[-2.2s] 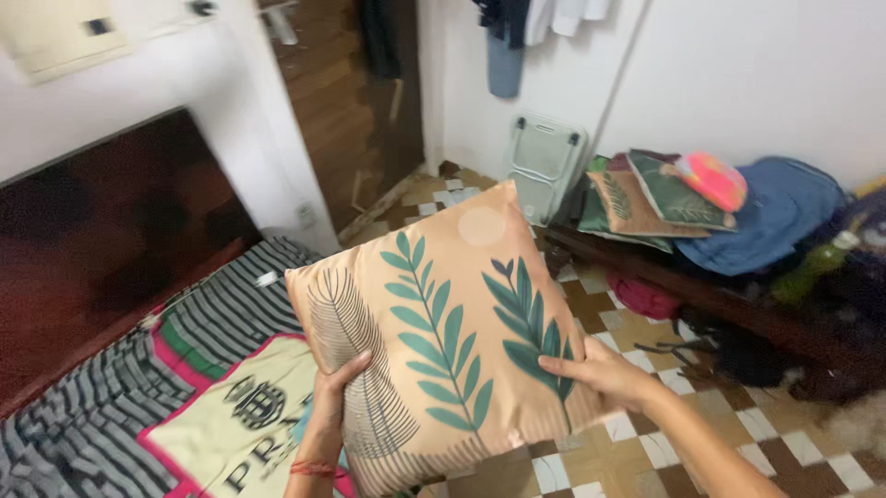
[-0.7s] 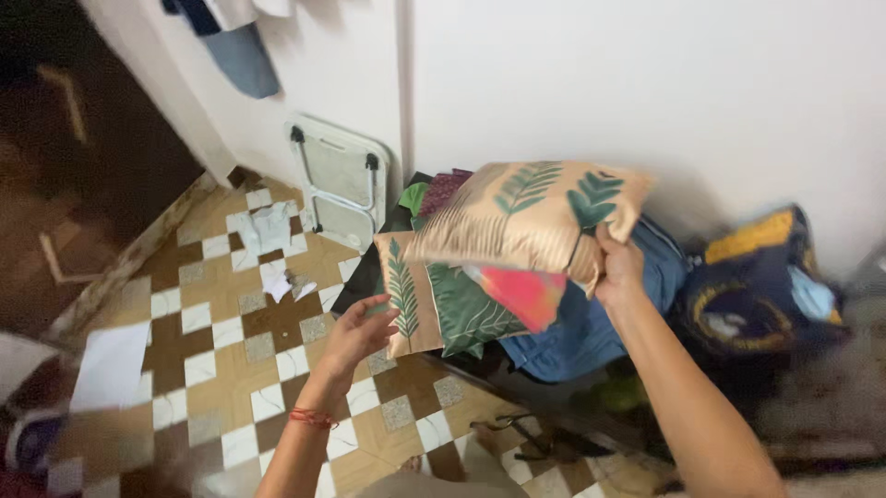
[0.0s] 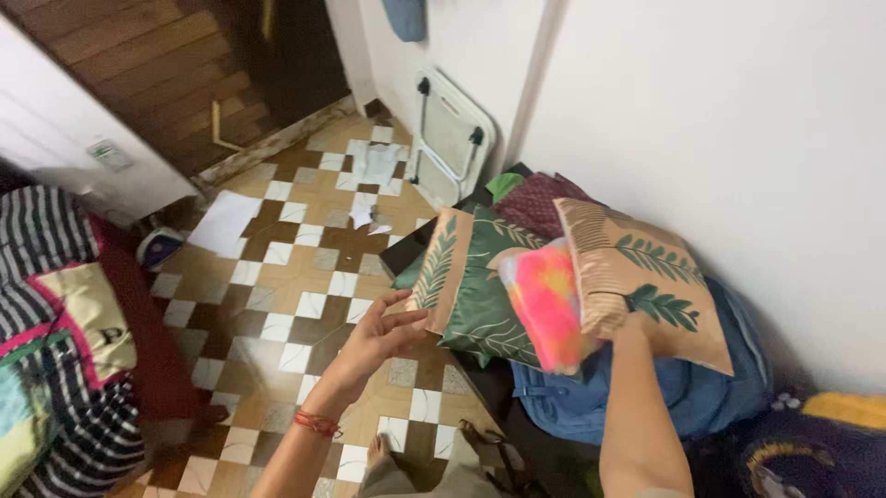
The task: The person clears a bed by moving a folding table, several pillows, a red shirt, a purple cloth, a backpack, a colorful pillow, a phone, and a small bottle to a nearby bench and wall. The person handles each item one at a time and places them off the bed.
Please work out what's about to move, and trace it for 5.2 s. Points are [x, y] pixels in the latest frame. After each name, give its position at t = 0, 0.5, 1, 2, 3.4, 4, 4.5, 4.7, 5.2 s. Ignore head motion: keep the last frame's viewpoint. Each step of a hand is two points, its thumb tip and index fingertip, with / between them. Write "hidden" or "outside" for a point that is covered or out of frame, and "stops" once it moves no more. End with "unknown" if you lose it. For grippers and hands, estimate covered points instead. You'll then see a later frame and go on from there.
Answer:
peach leaf-print pillow: [642, 279] [631, 377] stops
left hand: [415, 326]/[410, 294] [247, 450]/[244, 369] outside outside outside outside outside outside outside
right hand: [645, 311]/[671, 331] [602, 258]/[641, 264] [274, 313]/[328, 284] outside outside outside outside outside outside

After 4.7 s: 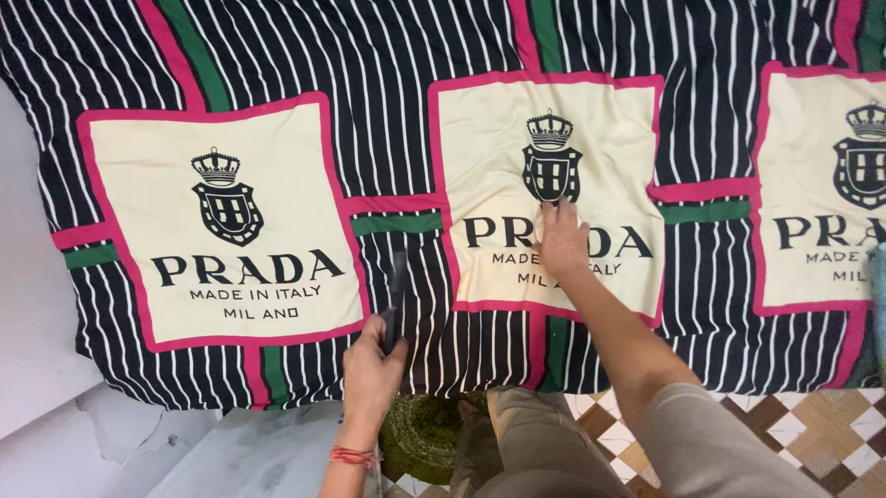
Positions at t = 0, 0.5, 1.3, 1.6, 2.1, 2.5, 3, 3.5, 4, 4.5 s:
black smartphone: [395, 300] [452, 396] outside outside outside outside outside outside outside outside
round white disc with green print: [566, 260] [539, 324] outside outside outside outside outside outside outside outside
left hand: [402, 344]/[396, 321] [457, 444]/[433, 373] outside outside outside outside outside outside outside outside
right hand: [533, 248]/[551, 202] [522, 299]/[525, 283] outside outside outside outside outside outside outside outside

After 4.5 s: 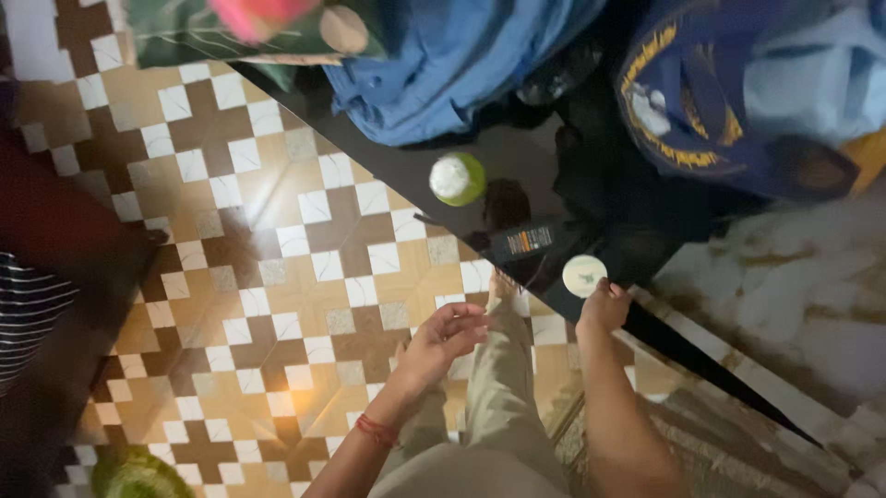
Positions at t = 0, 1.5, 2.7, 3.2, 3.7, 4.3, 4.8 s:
left hand: [478, 332]/[480, 314] outside outside outside outside outside outside
right hand: [603, 279]/[603, 285] [73, 249]/[71, 252] [8, 280]/[22, 260] outside outside outside outside

